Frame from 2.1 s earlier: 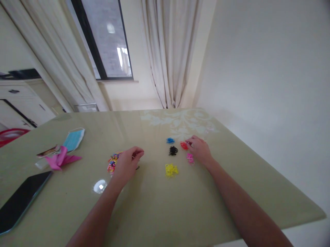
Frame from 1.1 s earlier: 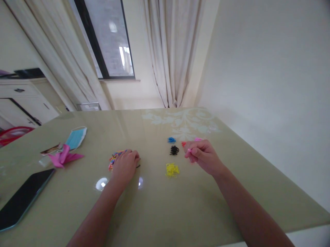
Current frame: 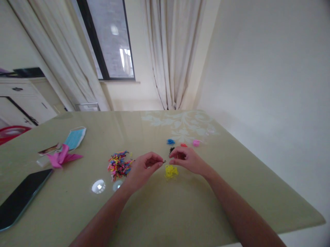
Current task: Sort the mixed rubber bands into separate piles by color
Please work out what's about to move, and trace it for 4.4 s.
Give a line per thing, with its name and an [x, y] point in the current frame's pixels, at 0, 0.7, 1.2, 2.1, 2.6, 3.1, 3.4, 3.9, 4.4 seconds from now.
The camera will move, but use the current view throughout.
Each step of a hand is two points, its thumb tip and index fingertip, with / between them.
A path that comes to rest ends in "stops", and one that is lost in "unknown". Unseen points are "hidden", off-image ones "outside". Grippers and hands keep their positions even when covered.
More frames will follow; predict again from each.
black rubber band: [164, 162] [188, 142] [177, 144] hidden hidden hidden hidden hidden hidden
yellow rubber band: hidden hidden hidden [161, 159] [168, 157] [178, 152] [170, 167] hidden hidden
black rubber band: hidden hidden hidden hidden hidden hidden hidden [148, 154] [166, 156]
left hand: [163, 163]/[162, 163] [129, 157]/[128, 159] [130, 154]/[131, 157] [158, 158]/[160, 159] [160, 161]/[162, 159] [134, 160]/[137, 164] [135, 157]/[137, 159] [146, 150]/[147, 148] [164, 153]/[163, 152]
right hand: [170, 160]/[173, 160] [190, 142]/[189, 152] [178, 147]/[180, 151] [161, 158]/[163, 160] [168, 156]/[169, 160] [180, 153]/[179, 156] [172, 166]/[171, 169] [172, 166]/[171, 169] [180, 145]/[179, 148]

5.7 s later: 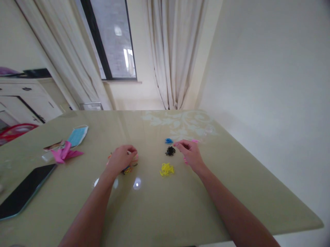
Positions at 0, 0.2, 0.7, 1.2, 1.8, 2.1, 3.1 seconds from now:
pink rubber band: hidden hidden [149, 148] [159, 153] hidden hidden hidden
left hand: [135, 152]/[136, 154] [138, 148]/[137, 150] [147, 148]/[148, 145] [161, 154]/[158, 153] [176, 157]/[180, 153] [140, 151]/[141, 151] [159, 158]/[160, 157]
right hand: [175, 143]/[173, 147] [176, 143]/[174, 147] [179, 141]/[176, 144] [181, 139]/[178, 142] [186, 135]/[182, 142] [183, 136]/[179, 144] [170, 151]/[166, 157]

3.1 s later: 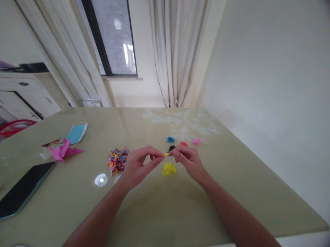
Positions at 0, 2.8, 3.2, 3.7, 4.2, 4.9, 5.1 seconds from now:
yellow rubber band: [166, 155] [168, 161] [166, 166] hidden hidden hidden hidden
pink rubber band: hidden hidden hidden hidden [165, 157] [180, 150] [183, 147]
left hand: [162, 158]/[163, 157] [154, 165]/[153, 152] [149, 150]/[149, 153] [148, 149]/[149, 152] [165, 157]/[164, 156] [140, 155]/[139, 154] [135, 156]/[138, 157]
right hand: [173, 151]/[168, 156] [169, 162]/[168, 161] [166, 166]/[167, 167] [167, 164]/[168, 165] [165, 159]/[165, 160] [182, 145]/[179, 152] [185, 144]/[182, 150]

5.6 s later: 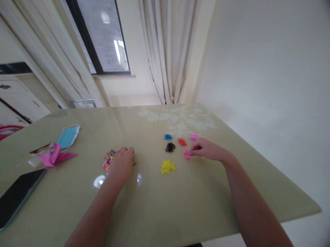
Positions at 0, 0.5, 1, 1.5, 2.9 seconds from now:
pink rubber band: hidden hidden hidden [163, 155] [190, 153]
left hand: [129, 156]/[132, 155] [137, 154]/[142, 154] [155, 148]/[155, 143] [162, 154]/[162, 154] [126, 150]/[130, 151]
right hand: [188, 154]/[193, 159] [187, 148]/[197, 153] [162, 153]/[166, 158] [164, 153]/[163, 159] [188, 154]/[191, 160]

